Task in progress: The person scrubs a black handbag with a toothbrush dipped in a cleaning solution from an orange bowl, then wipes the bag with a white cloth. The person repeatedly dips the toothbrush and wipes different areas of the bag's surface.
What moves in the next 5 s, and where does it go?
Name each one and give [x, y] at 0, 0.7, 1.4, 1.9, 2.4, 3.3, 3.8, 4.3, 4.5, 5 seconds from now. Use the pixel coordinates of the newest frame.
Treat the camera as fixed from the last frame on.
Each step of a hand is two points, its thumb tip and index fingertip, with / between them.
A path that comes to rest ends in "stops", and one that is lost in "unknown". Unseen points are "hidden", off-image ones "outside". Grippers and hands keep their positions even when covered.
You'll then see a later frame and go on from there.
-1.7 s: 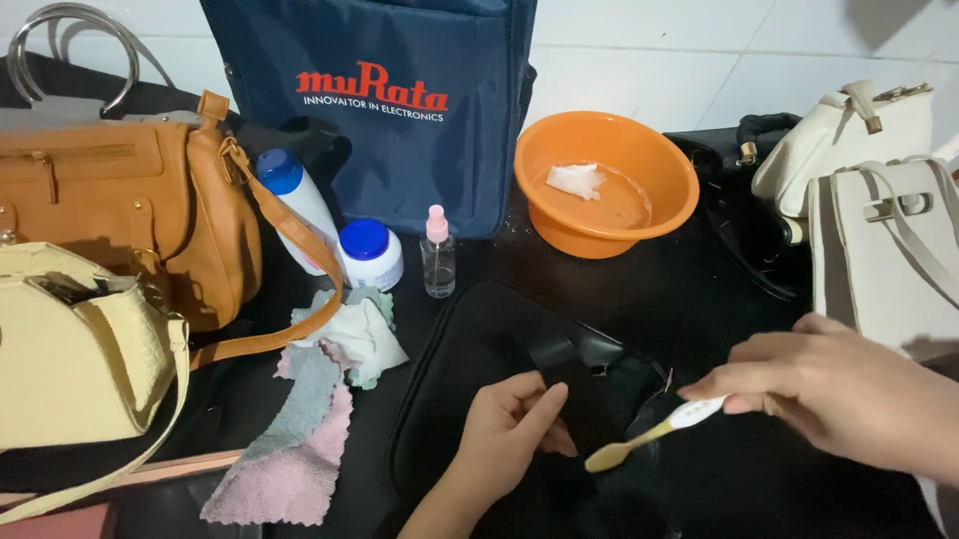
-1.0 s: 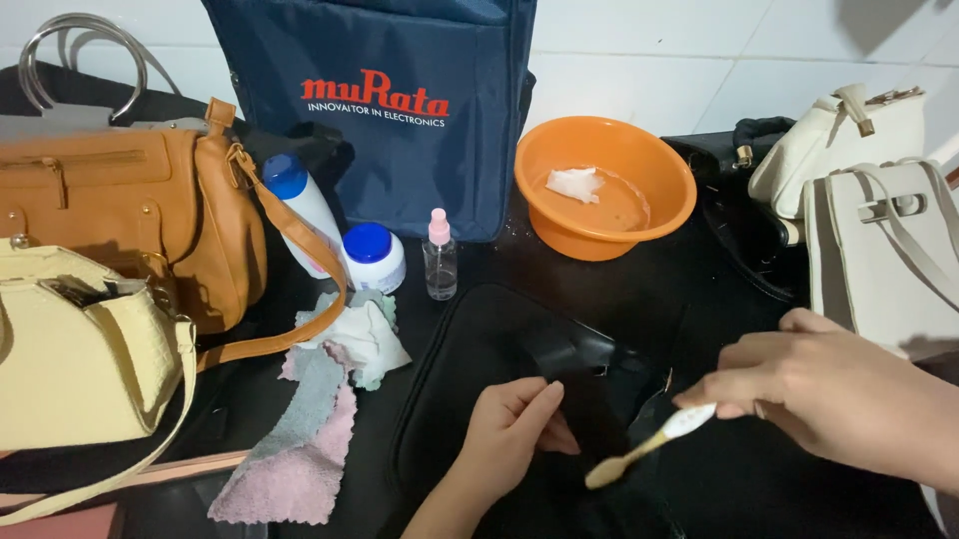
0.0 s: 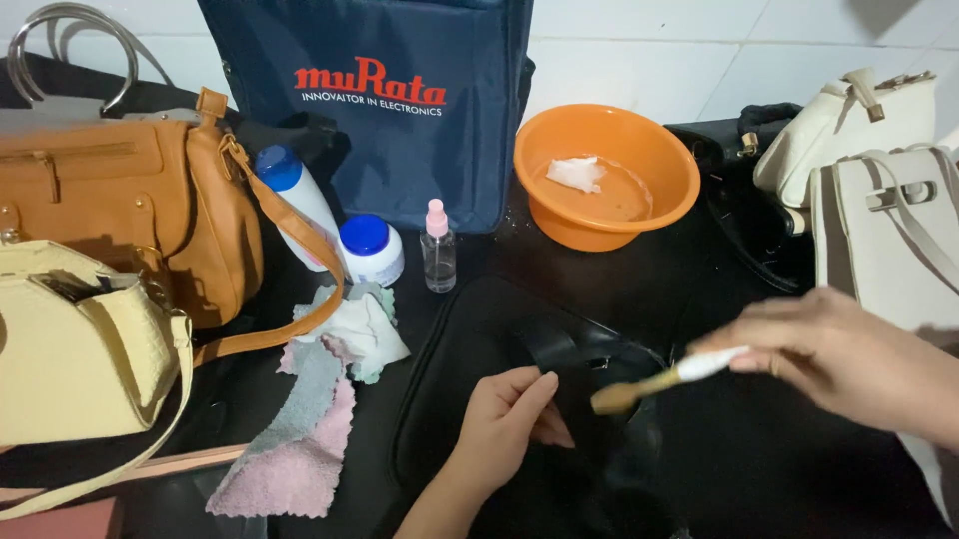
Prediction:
yellow and white toothbrush: [677, 374] [677, 419] [842, 456] [789, 453] [745, 402] [671, 315] [649, 333] [640, 349] [640, 351] [639, 343]
black handbag with strap: [545, 415] [548, 414] [549, 431] [547, 425] [546, 392] [573, 367] [570, 359] [566, 356] [565, 360] [563, 365]
left hand: [555, 377]/[567, 407] [558, 377]/[563, 409] [532, 354]/[550, 377] [543, 354]/[551, 385] [550, 361]/[544, 337] [572, 309]/[555, 300] [576, 284]/[568, 272] [559, 270]/[574, 286] [561, 279]/[570, 302] [560, 283]/[562, 308]
right hand: [734, 371]/[695, 359] [743, 428]/[709, 425] [832, 485]/[791, 476] [785, 490]/[756, 479] unknown

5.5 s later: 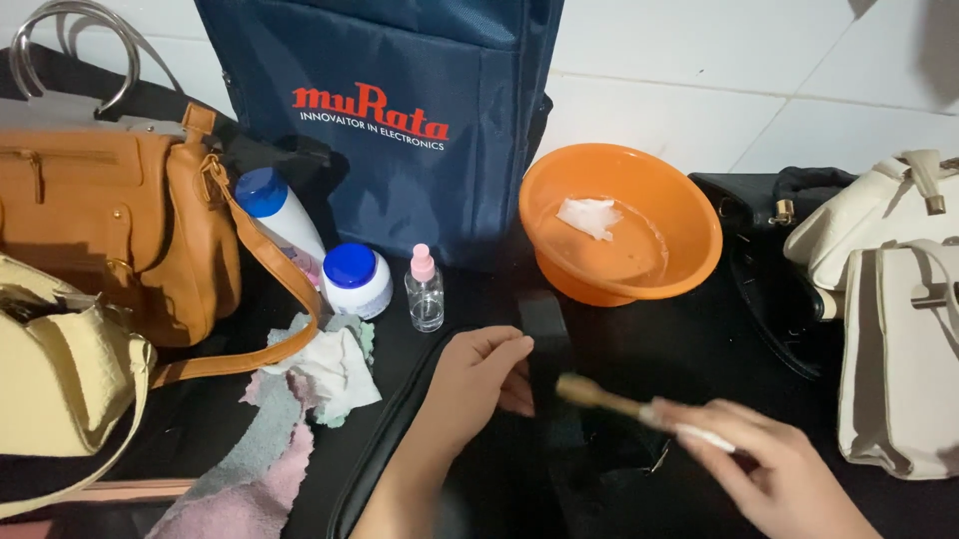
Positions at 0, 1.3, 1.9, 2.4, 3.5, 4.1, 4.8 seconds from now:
yellow and white toothbrush: [644, 412] [633, 413] [626, 457] [645, 459] [636, 242] [672, 261] [641, 342]
black handbag with strap: [527, 445] [528, 447] [525, 448] [527, 448] [543, 425] [540, 430] [538, 451]
left hand: [532, 342]/[538, 371] [539, 343]/[541, 371] [537, 346]/[537, 378] [535, 344]/[534, 374] [545, 337]/[549, 329] [549, 352]/[534, 310] [554, 348]/[568, 337]
right hand: [684, 449]/[647, 417] [675, 453]/[642, 414] [680, 459]/[626, 437] [693, 489]/[648, 464] [678, 265]/[657, 261] [690, 314]/[678, 317] [618, 407]/[627, 397]

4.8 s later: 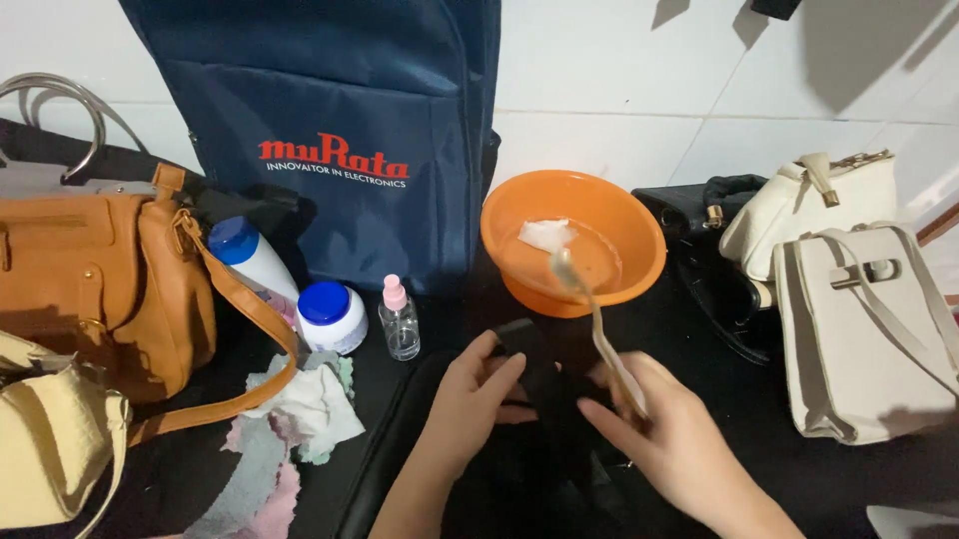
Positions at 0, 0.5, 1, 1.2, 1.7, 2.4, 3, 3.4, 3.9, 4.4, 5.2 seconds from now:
yellow and white toothbrush: [602, 344] [628, 443] [625, 445] [630, 437] [635, 460] [642, 467] [633, 407] [620, 427] [625, 412] [626, 406] [621, 414]
left hand: [524, 357]/[536, 346] [519, 354]/[529, 350] [527, 362]/[542, 352] [525, 360]/[538, 354] [520, 358]/[532, 355] [514, 355]/[527, 349] [524, 364]/[537, 371] [526, 366]/[528, 381] [524, 363]/[542, 377] [527, 361]/[530, 389] [516, 357]/[534, 381]
right hand: [589, 406]/[596, 396] [684, 480]/[635, 439] [681, 487]/[629, 444] [685, 485]/[643, 456] [692, 486]/[640, 445] [699, 486]/[643, 456] [690, 456]/[635, 415] [674, 458]/[622, 426] [677, 456]/[631, 421] [679, 454]/[632, 412] [670, 461]/[622, 420]

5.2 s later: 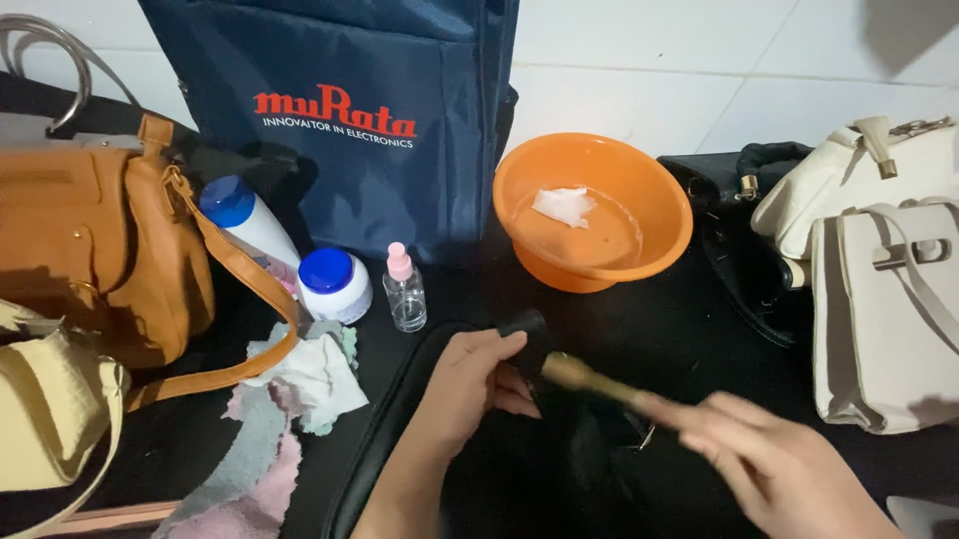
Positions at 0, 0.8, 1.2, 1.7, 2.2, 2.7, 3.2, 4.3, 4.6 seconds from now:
yellow and white toothbrush: [637, 398] [623, 421] [617, 432] [625, 422] [643, 452] [628, 394] [632, 374] [620, 399] [632, 384]
left hand: [527, 335]/[545, 361] [521, 322]/[559, 355] [525, 328]/[563, 366] [530, 332]/[529, 360] [534, 337]/[528, 355] [525, 324]/[535, 354] [511, 313]/[540, 337] [517, 321]/[547, 350] [519, 324]/[549, 356]
right hand: [688, 450]/[638, 405] [687, 463]/[642, 424] [696, 466]/[635, 421] [695, 469]/[640, 431] [706, 478]/[652, 440] [682, 439]/[637, 394] [682, 427]/[646, 375] [673, 447]/[631, 400] [680, 444]/[643, 395]

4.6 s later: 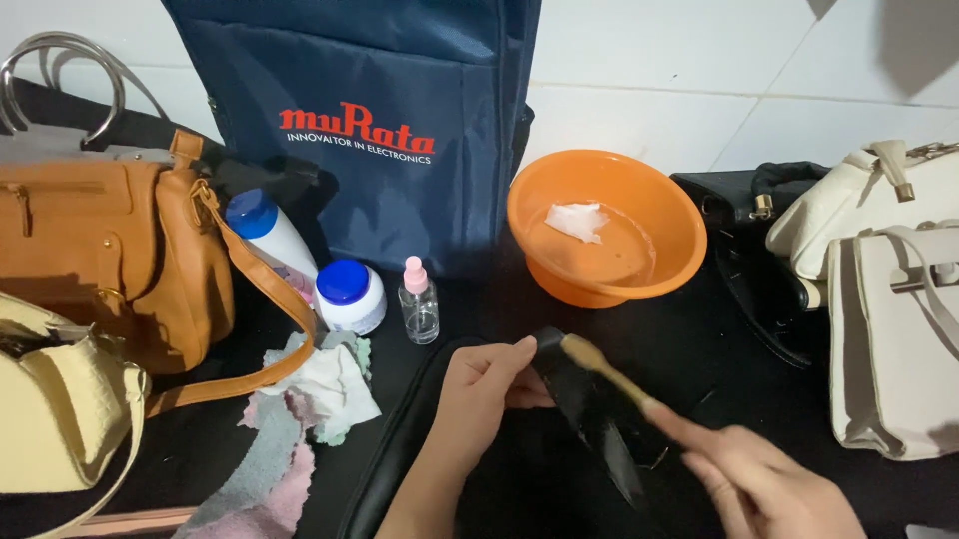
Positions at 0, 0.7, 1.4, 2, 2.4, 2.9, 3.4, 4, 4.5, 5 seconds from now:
yellow and white toothbrush: [644, 403] [761, 406] [674, 457] [693, 420] [640, 440] [651, 433] [625, 495] [649, 457] [670, 436] [656, 444]
left hand: [533, 341]/[561, 373] [513, 326]/[547, 333] [554, 360]/[554, 370] [544, 342]/[566, 329] [554, 351]/[553, 380] [548, 347]/[536, 383] [545, 343]/[516, 385] [557, 361]/[527, 393] [552, 357]/[532, 391] [565, 369]/[538, 407]
right hand: [692, 466]/[655, 415] [767, 450]/[742, 429] [716, 497]/[676, 451] [719, 470]/[696, 426] [676, 501]/[635, 454] [679, 487]/[636, 461] [679, 508]/[634, 469] [714, 490]/[654, 456] [725, 480]/[680, 435] [717, 484]/[663, 449]

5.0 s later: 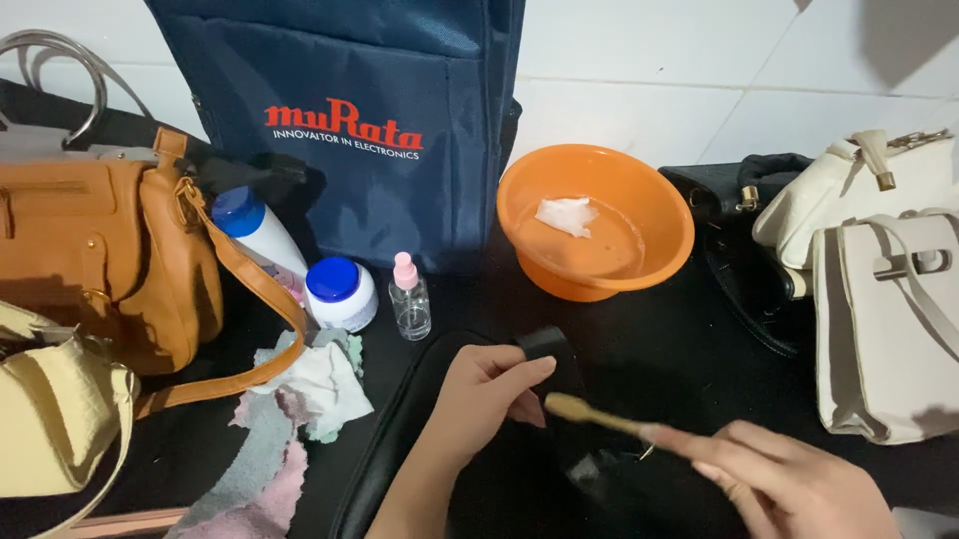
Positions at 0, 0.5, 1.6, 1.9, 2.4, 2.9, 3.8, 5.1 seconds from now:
yellow and white toothbrush: [641, 431] [677, 436] [626, 330] [630, 332] [622, 318] stops
black handbag with strap: [529, 449] [531, 447] [526, 427] [517, 418] [534, 391] [528, 370] [532, 399] [531, 403]
small white cloth: [565, 216] [565, 216] [565, 216] [565, 216] [556, 209] [560, 211] [599, 208] [610, 189]
left hand: [553, 360]/[526, 399] [540, 345]/[534, 375] [508, 316]/[499, 347] [511, 316]/[500, 347] [512, 317]/[501, 352] stops
right hand: [702, 470]/[650, 437] [741, 464]/[697, 423] [655, 347]/[648, 327] [687, 337]/[689, 339] [571, 201]/[577, 210] [567, 210]/[562, 205] [590, 201]/[580, 213] [593, 186]/[588, 190]

